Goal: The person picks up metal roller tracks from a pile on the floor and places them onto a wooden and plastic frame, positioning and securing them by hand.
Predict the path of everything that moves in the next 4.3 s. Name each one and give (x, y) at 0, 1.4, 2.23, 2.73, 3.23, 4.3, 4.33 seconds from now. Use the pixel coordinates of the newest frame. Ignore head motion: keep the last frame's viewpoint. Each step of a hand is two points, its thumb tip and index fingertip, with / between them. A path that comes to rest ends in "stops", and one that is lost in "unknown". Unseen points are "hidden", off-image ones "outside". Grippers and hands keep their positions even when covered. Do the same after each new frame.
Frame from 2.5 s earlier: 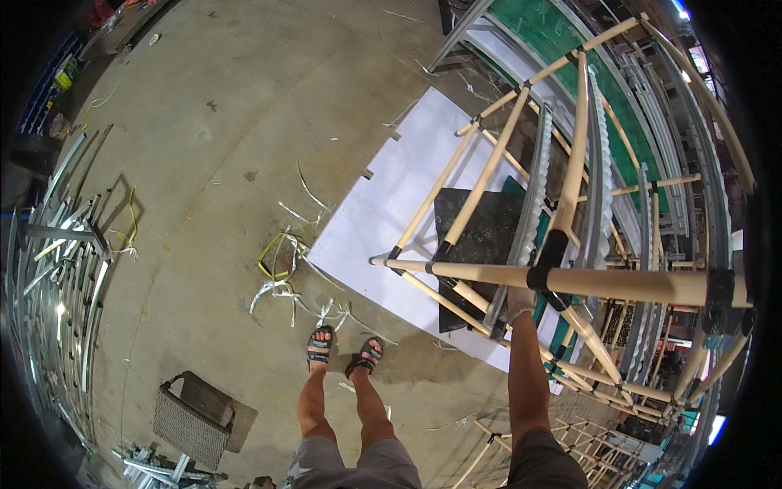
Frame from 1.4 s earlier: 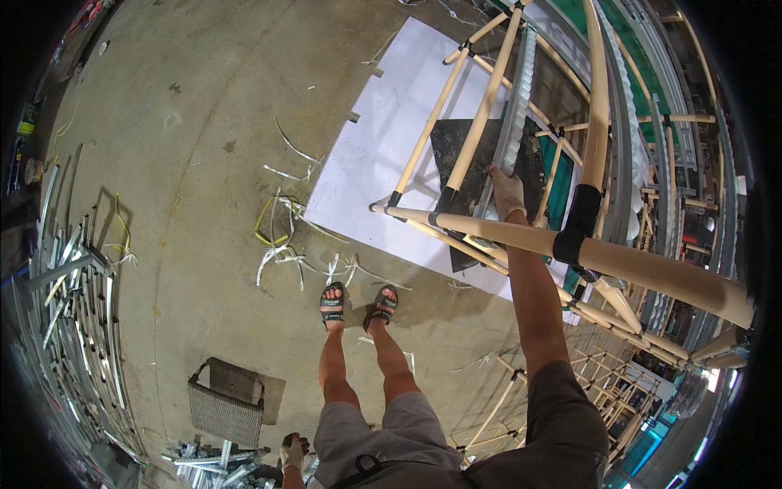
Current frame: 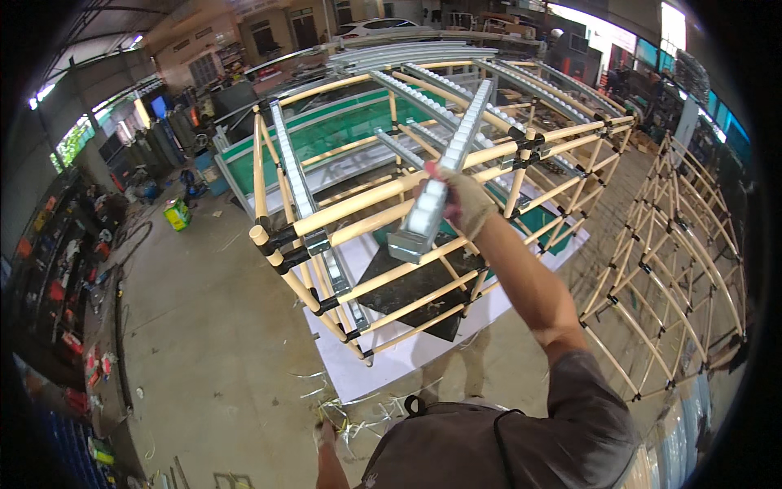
metal roller track: (455, 153) (505, 318) (425, 208) (429, 221) hidden hidden hidden
left hand: (326, 415)/(331, 422) (505, 297)/(490, 301) (399, 237)/(369, 241) (392, 247)/(369, 242) (485, 290)/(479, 269) (468, 297)/(459, 284) (470, 306)/(461, 296)
right hand: (434, 162)/(428, 168) (557, 408)/(561, 402) (454, 255)/(462, 256) (459, 262)/(467, 257) (506, 311)/(507, 309) (534, 465)/(528, 468) (535, 468)/(529, 470)

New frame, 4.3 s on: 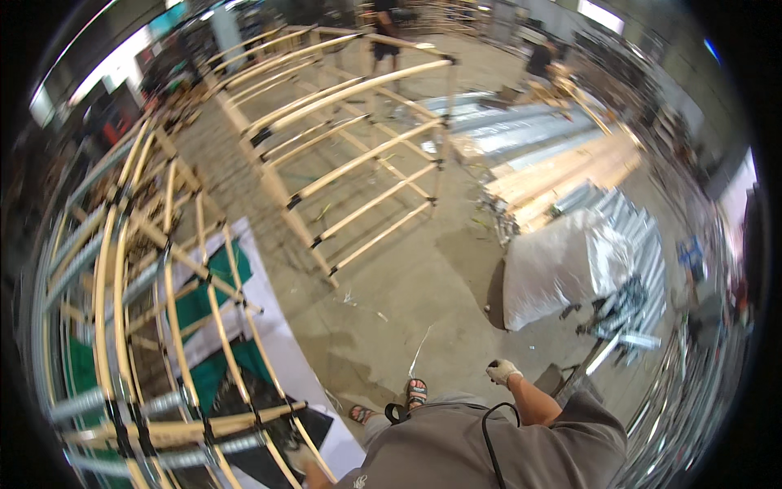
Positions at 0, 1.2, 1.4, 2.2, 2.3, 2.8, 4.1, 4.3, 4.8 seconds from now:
bundle of metal roller tracks: hidden hidden hidden hidden hidden (635, 239) (643, 234) (650, 231) (656, 211)
left hand: (300, 440)/(289, 445) (516, 304)/(510, 303) (522, 303)/(512, 302) (634, 277)/(631, 278) (639, 271)/(636, 270) (624, 254)/(615, 243) (638, 249)/(634, 245) (645, 245)/(641, 240) (655, 243)/(645, 235)
right hand: (490, 371)/(490, 372) (525, 425)/(519, 429) (563, 415)/(560, 417) (632, 305)/(629, 307) (629, 293)/(625, 295) (624, 257)/(625, 267) (637, 248)/(631, 251) (642, 245)/(638, 251) (652, 243)/(648, 243)

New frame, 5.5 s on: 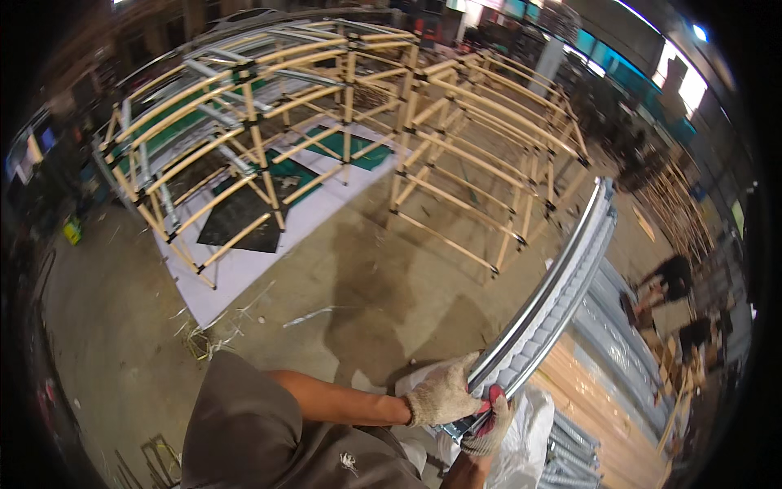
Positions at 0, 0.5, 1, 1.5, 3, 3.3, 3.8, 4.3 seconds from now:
bundle of metal roller tracks: (556, 306) (320, 97) (206, 46) (176, 49) hidden hidden hidden hidden
left hand: (487, 402)/(487, 357) (342, 211)/(323, 186) (237, 123)/(222, 120) (200, 89)/(196, 94) (324, 260)/(322, 262) (408, 323)/(405, 323) (472, 474)/(470, 474) outside
right hand: (502, 394)/(500, 374) (343, 201)/(343, 189) (232, 114)/(229, 113) (206, 88)/(199, 94) (367, 372)/(368, 378) (374, 441)/(372, 443) outside outside

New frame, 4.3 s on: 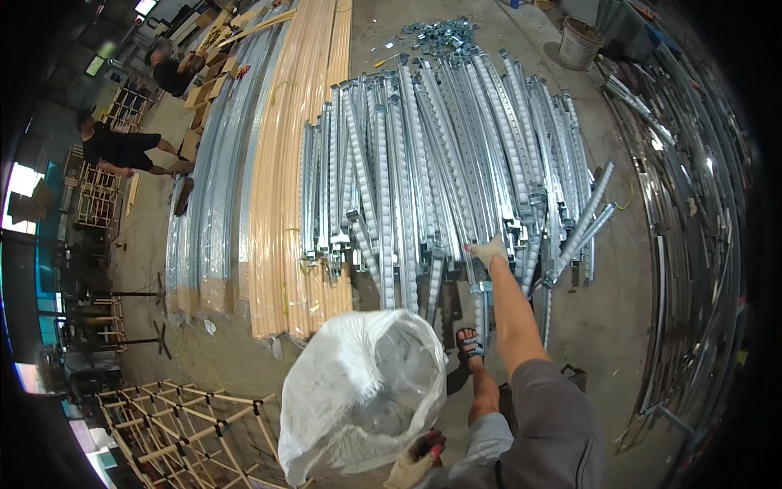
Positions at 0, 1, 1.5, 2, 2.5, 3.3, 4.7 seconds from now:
metal roller track: hidden (461, 164) (454, 156) (445, 165) (404, 390) outside hidden
metal roller track: (470, 171) (473, 162) (466, 154) (455, 161) (407, 392) outside hidden
left hand: (437, 449)/(438, 440) (488, 234)/(461, 236) (478, 222)/(468, 223) (474, 252)/(444, 241) (416, 488)/(399, 481) outside unknown
right hand: (466, 250)/(494, 238) (478, 245)/(492, 246) (481, 211)/(474, 224) (465, 189)/(454, 196) (425, 372)/(405, 370) outside unknown

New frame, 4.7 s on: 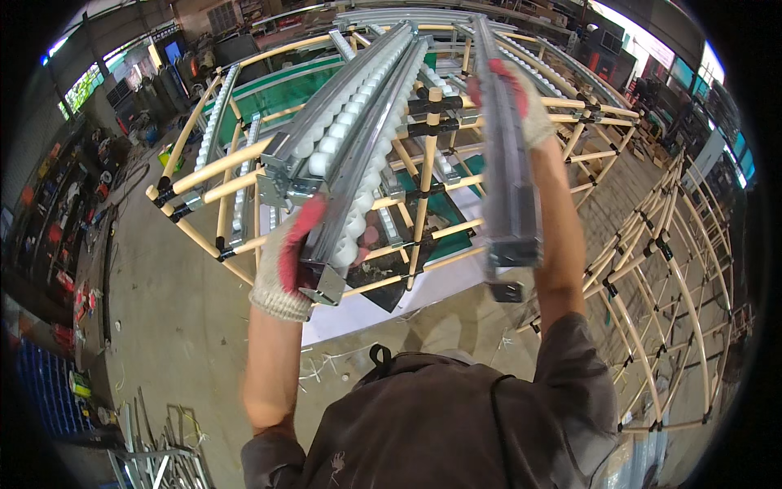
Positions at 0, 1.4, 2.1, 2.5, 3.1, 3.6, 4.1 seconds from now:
metal roller track: (367, 159) (323, 159) stops
metal roller track: (503, 147) (527, 283) (512, 304) (519, 309) (504, 259) (453, 189) (410, 163)
left hand: (308, 199)/(349, 202) (528, 292)/(523, 289) (502, 281)/(509, 286) (496, 278)/(505, 289) (475, 258)/(467, 264) (352, 427)/(364, 439) (393, 364)/(406, 371)
right hand: (493, 65)/(481, 80) (562, 374)/(566, 363) (572, 408)/(571, 396) (568, 411)/(574, 400) (544, 350)/(546, 339) (463, 238)/(464, 237) (427, 219)/(432, 217)

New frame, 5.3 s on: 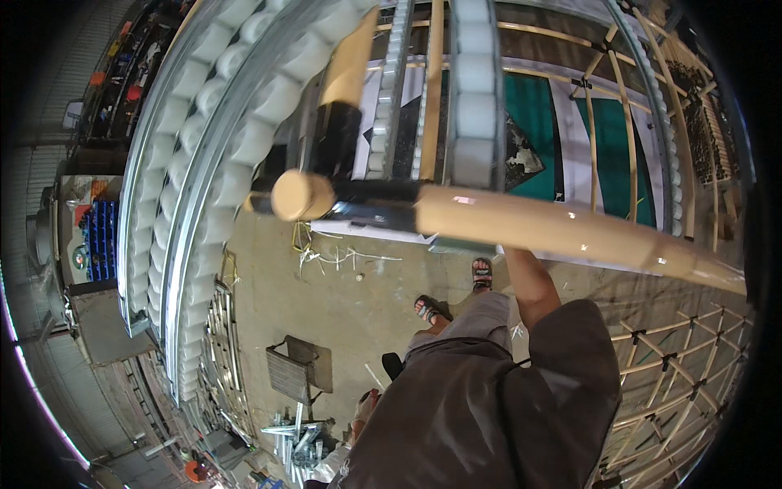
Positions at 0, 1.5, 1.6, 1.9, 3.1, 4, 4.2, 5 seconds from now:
metal roller track: hidden hidden hidden (403, 199) (325, 394) (337, 260) (401, 172) (434, 114)
left hand: (369, 390)/(375, 391) (331, 381)/(335, 380) (330, 379)/(333, 378) (323, 362)/(323, 358) (284, 373)/(284, 358) (357, 323)/(351, 299) (355, 321)/(355, 313) (381, 378)/(383, 378)
right hand: (476, 203)/(494, 189) (407, 173)/(426, 170) (407, 174)/(425, 170) (409, 226)/(425, 218) (429, 388)/(423, 370) (368, 268)/(380, 260) (410, 205)/(434, 191) (439, 129)/(461, 112)

